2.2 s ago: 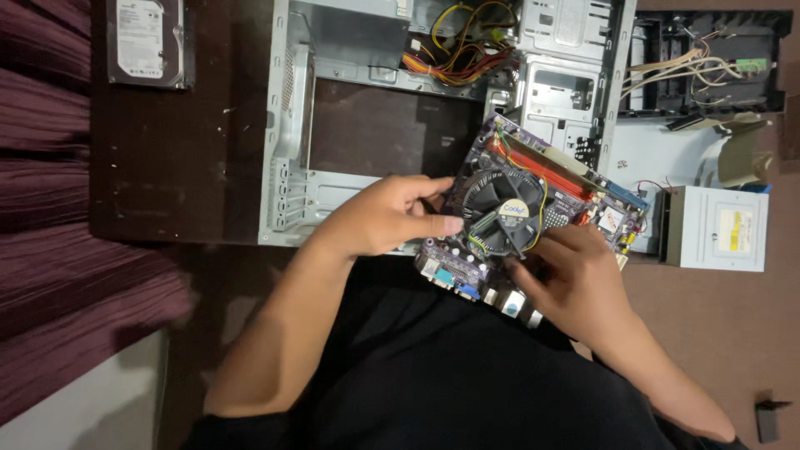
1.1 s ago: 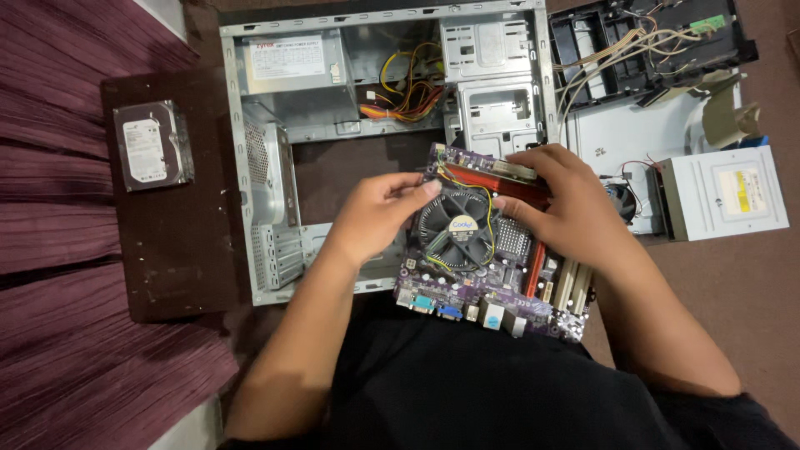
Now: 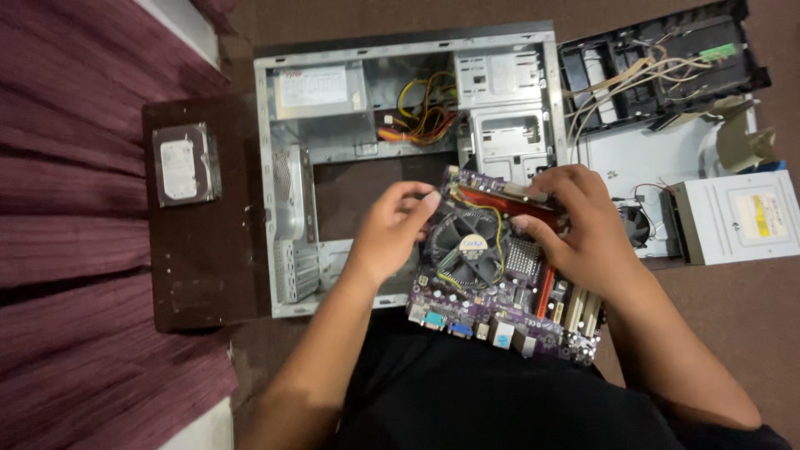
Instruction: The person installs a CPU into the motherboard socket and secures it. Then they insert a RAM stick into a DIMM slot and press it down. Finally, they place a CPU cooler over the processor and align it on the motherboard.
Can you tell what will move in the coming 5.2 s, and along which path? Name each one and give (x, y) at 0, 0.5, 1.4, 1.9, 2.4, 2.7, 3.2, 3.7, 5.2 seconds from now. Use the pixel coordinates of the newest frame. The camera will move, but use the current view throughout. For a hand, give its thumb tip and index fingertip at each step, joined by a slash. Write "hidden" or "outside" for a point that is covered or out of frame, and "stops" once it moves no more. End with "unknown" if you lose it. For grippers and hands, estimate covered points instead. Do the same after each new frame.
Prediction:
left hand: (434, 200)/(428, 192) (438, 211)/(446, 202) (442, 209)/(452, 204) stops
right hand: (518, 221)/(528, 192) (511, 226)/(503, 220) (506, 231)/(503, 226) (509, 234)/(502, 225) (502, 242)/(502, 224) (509, 241)/(504, 222) (507, 237)/(507, 225) (504, 232)/(507, 222) (485, 295)/(502, 292)

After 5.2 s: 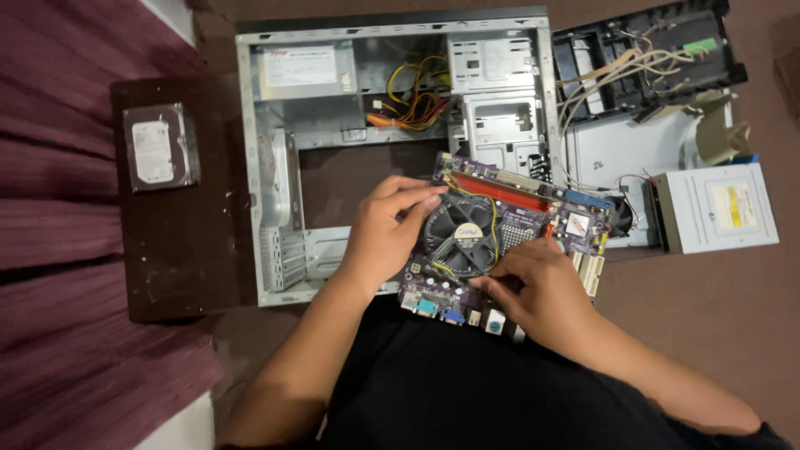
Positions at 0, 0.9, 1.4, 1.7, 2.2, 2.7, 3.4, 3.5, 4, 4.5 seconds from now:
left hand: (438, 199)/(446, 188) (441, 196)/(447, 185) (440, 196)/(446, 186) (439, 196)/(445, 186) (438, 196)/(446, 186) (422, 212)/(426, 189) (426, 258)/(421, 256) (423, 258)/(418, 258) (424, 256)/(418, 261) (423, 267)/(416, 249)
right hand: (478, 282)/(495, 279) (475, 282)/(500, 270) (480, 282)/(495, 276) (480, 287)/(496, 285) (485, 288)/(496, 275) (489, 276)/(505, 258) (512, 186)/(511, 171) stops

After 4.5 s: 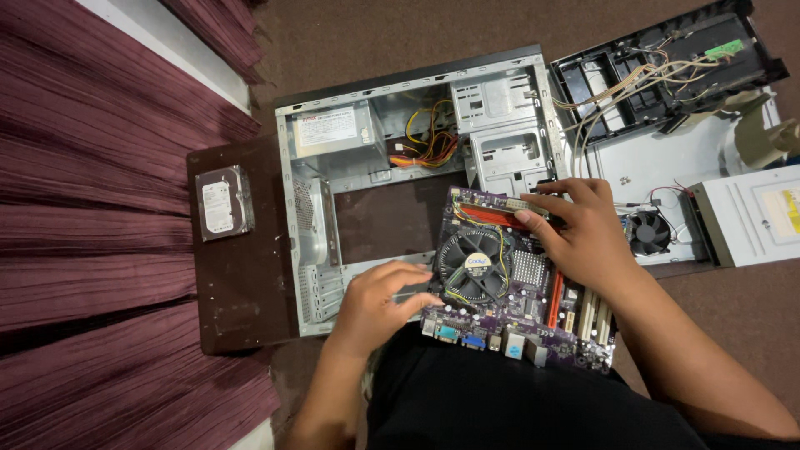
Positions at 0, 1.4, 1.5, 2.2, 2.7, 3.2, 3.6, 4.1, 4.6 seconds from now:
left hand: (440, 297)/(431, 280) (443, 223)/(448, 232) (446, 226)/(443, 235) (449, 232)/(432, 236) (446, 231)/(436, 230) (443, 228)/(431, 228) (447, 234)/(437, 226) (431, 248)/(435, 219) (441, 259)/(437, 213)
right hand: (520, 214)/(521, 198) (519, 222)/(521, 200) (518, 223)/(522, 201) (516, 223)/(521, 202) (517, 223)/(521, 200) (517, 223)/(520, 200) (520, 221)/(522, 199) (522, 225)/(523, 196) (584, 216)/(576, 202)

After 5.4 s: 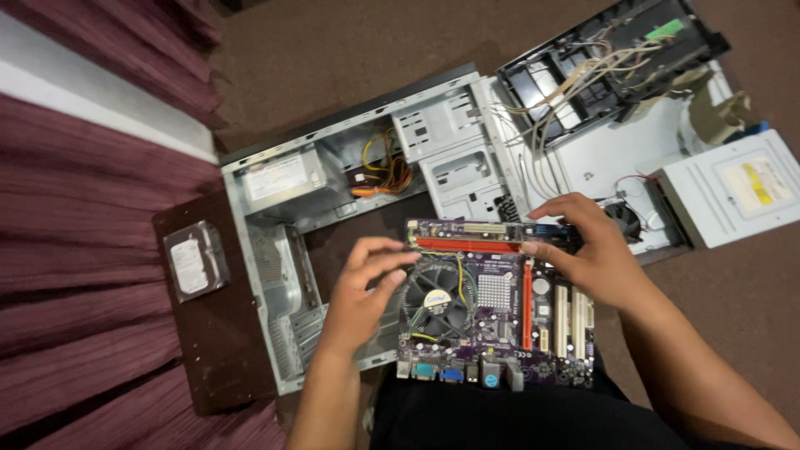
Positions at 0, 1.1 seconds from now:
left hand: (401, 270)/(414, 255) (432, 233)/(419, 211)

